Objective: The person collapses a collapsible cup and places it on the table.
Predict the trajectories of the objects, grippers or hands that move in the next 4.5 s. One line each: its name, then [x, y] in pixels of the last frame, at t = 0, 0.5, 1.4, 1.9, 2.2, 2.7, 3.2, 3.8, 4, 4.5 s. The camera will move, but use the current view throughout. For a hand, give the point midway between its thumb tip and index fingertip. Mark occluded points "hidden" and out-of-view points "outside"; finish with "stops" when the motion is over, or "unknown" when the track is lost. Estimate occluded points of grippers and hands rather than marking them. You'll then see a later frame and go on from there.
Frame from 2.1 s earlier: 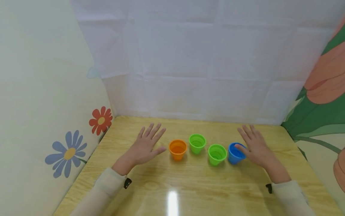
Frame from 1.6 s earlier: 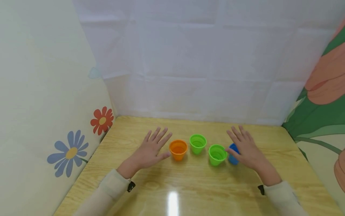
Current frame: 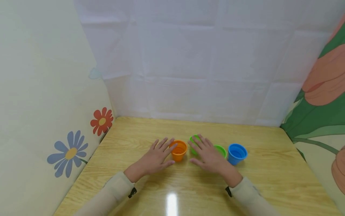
orange collapsible cup: [179, 151] [179, 151] [178, 153] [180, 160] [184, 165] [186, 170] [189, 170] [189, 167] [190, 166] [189, 163]
left hand: [165, 152] [165, 152] [161, 154] [167, 155] [170, 157] [172, 161] [173, 164] [174, 161] [175, 162] [175, 158]
right hand: [178, 149] [171, 153] [173, 154] [174, 156] [177, 158] [178, 160] [180, 161] [181, 160] [182, 159] [183, 156]

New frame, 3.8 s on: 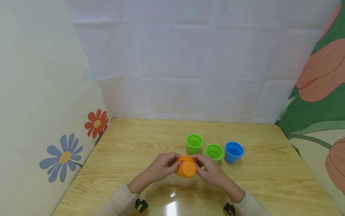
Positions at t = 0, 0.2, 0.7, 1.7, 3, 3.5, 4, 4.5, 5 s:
left hand: [171, 162] [172, 162] [172, 159] [172, 158] [172, 156] [173, 157] [173, 158] [171, 154] [175, 158]

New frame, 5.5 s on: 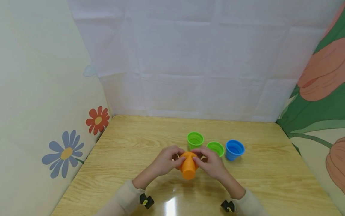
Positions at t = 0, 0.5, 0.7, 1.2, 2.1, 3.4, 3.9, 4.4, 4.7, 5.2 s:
orange collapsible cup: [188, 165] [189, 163] [189, 162] [188, 161] [188, 157] [190, 163] [190, 163] [190, 161] stops
left hand: [176, 156] [174, 156] [175, 154] [175, 152] [174, 149] [179, 158] [178, 157] [179, 156] [179, 155] [177, 154]

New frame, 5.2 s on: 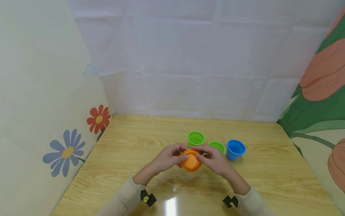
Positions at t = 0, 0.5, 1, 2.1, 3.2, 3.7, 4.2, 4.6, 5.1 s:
orange collapsible cup: [191, 160] [190, 156] [192, 158] [192, 153] [192, 161] [192, 160] [191, 161] stops
left hand: [178, 153] [176, 150] [178, 151] [176, 145] [178, 153] [177, 151] [178, 153] stops

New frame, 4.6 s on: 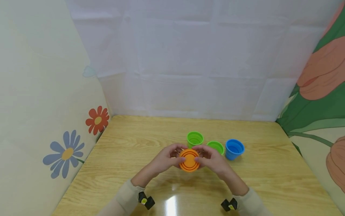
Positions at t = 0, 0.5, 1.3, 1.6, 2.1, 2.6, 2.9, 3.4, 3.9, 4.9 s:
orange collapsible cup: [189, 160] [188, 160] [179, 161] [177, 158] [176, 156] [178, 156] [177, 156] [176, 154] [172, 153] [163, 155]
left hand: [176, 153] [174, 153] [165, 155] [162, 154] [161, 155] [161, 159] [161, 160] [159, 155] [152, 146] [145, 150]
right hand: [181, 152] [180, 153] [174, 153] [175, 151] [173, 150] [170, 150] [171, 150] [170, 149] [166, 148] [157, 149]

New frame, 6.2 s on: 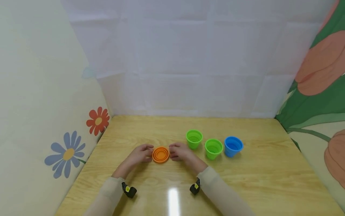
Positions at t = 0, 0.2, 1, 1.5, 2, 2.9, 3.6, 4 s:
green collapsible cup: [194, 139] [194, 139] [194, 139] [194, 139] [192, 140] [190, 136] [188, 147] [189, 153]
left hand: [143, 148] [142, 145] [160, 136] [172, 137] [178, 141] [176, 137] [174, 143] [175, 146]
right hand: [158, 147] [161, 148] [172, 144] [182, 138] [183, 140] [182, 139] [181, 143] [182, 146]

